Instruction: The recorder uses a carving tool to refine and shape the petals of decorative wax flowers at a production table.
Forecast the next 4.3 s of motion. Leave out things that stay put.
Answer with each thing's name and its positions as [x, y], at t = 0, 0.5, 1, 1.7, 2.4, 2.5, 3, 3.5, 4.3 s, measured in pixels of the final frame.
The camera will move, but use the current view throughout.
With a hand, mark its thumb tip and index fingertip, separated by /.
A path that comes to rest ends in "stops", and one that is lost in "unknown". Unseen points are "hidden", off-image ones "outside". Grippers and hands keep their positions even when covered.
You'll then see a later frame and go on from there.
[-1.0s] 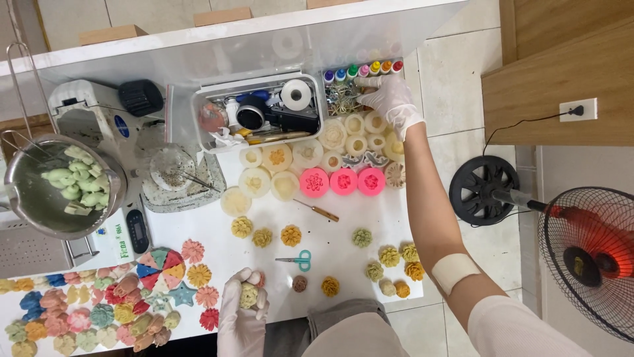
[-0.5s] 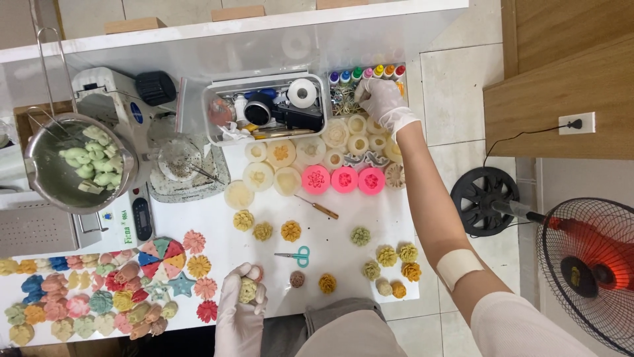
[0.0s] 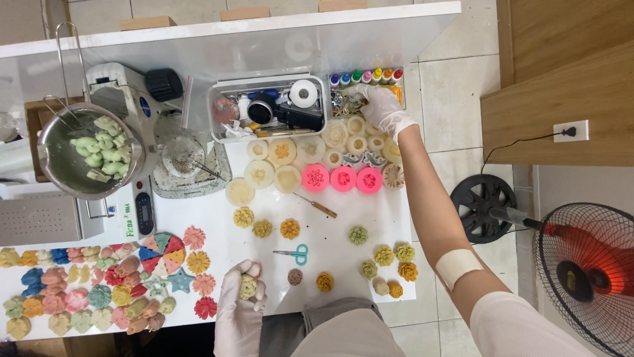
pale green wax flower: [248, 287] [248, 287] [249, 286] [246, 286] [250, 281] [249, 280] [259, 276] [251, 301] [236, 347]
small thin candle wick: hidden hidden hidden hidden hidden hidden [365, 77] [320, 221] [307, 294]
left hand: [232, 276]/[247, 264] [233, 276]/[248, 263] [233, 275]/[249, 262] [231, 275]/[246, 263] [234, 269]/[249, 258] [235, 267]/[250, 258] [245, 261]/[259, 252] [311, 231]/[323, 216] [228, 322]/[239, 328]
right hand: [366, 109]/[347, 89] [365, 105]/[349, 101] [362, 101]/[363, 96] [366, 97]/[361, 88] [358, 82]/[355, 81] [360, 83]/[355, 78] [372, 80]/[364, 74] [339, 223]/[331, 215] [307, 296]/[311, 289]

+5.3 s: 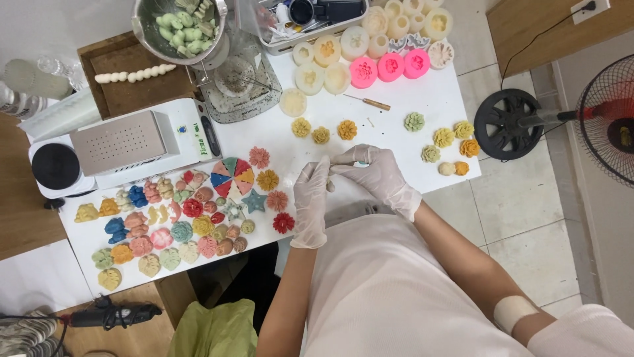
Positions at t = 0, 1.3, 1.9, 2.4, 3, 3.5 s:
pale green wax flower: hidden [328, 167] [335, 163] [335, 158] [347, 146] [349, 145]
small thin candle wick: [332, 164] [355, 148] [363, 145] stops
left hand: [325, 159]/[331, 170] [349, 156]/[344, 156] [358, 149]/[359, 151] [359, 144]/[361, 145] [327, 132]/[350, 107] [328, 135]/[349, 109]
right hand: [337, 172]/[334, 160] [360, 155]/[362, 145] [371, 157]/[370, 138] [371, 151]/[372, 143] [365, 153]/[368, 139] [362, 150]/[370, 143]

